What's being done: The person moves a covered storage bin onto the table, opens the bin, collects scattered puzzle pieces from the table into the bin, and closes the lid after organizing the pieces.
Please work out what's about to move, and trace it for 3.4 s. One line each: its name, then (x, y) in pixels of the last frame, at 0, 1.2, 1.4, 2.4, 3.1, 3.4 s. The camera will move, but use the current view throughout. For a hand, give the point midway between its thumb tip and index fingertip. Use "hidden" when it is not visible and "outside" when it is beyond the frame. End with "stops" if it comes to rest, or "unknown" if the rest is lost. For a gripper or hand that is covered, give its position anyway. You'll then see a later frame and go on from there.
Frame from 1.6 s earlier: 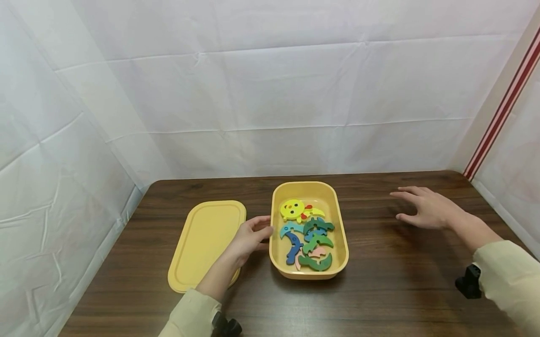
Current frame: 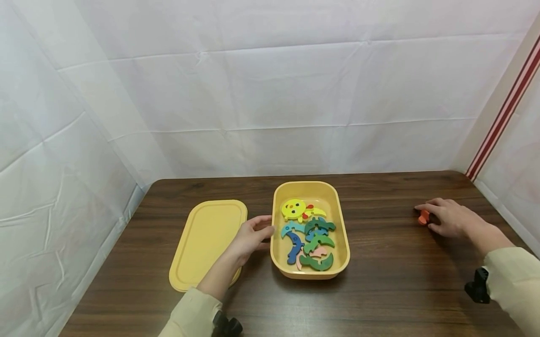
orange puzzle piece: (424, 216) (420, 218) (420, 218) (416, 216) (406, 211) (401, 206)
right hand: (409, 214) (410, 216) (410, 216) (407, 214) (398, 209) (394, 205)

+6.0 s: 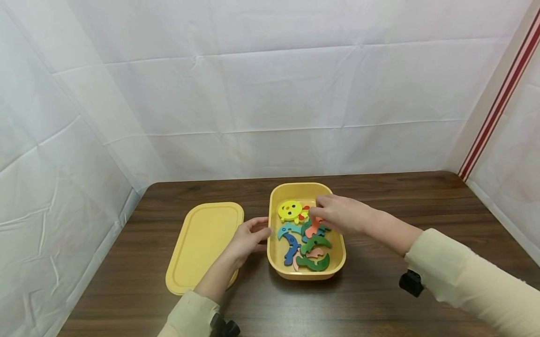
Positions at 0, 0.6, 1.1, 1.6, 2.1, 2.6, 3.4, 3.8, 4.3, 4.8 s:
orange puzzle piece: hidden (299, 230) (293, 237) (289, 241) (280, 243) stops

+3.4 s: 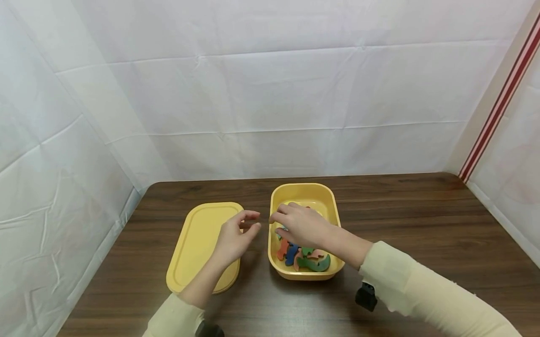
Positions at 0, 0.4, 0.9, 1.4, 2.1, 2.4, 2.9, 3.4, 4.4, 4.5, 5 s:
left hand: (255, 218) (238, 219) (222, 219) (204, 219) (185, 223) (180, 228) (175, 236) (178, 239) (175, 238) (174, 239) (170, 237)
right hand: (268, 224) (260, 223) (249, 220) (242, 218) (228, 221) (225, 226) (227, 237) (228, 241) (226, 237) (226, 235) (225, 228)

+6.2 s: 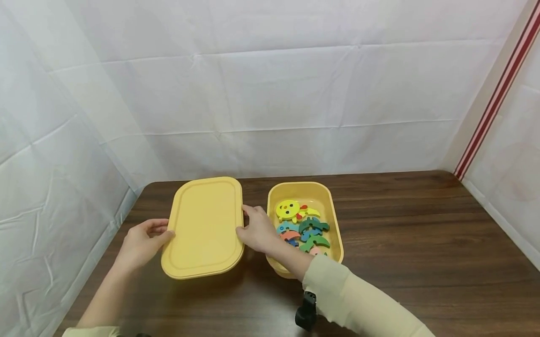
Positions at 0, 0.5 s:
yellow plastic lid: (205, 226) (216, 222)
left hand: (173, 222) (183, 218)
right hand: (237, 214) (248, 211)

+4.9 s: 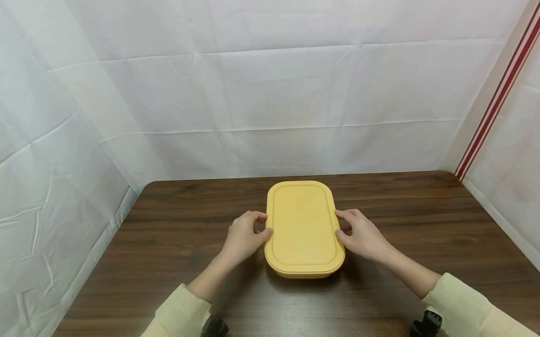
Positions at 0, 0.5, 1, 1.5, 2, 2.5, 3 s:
left hand: (265, 221) (267, 228) (269, 236) (270, 236) (269, 223) (269, 209) (271, 206)
right hand: (328, 218) (325, 225) (322, 237) (322, 236) (323, 217) (319, 203) (316, 199)

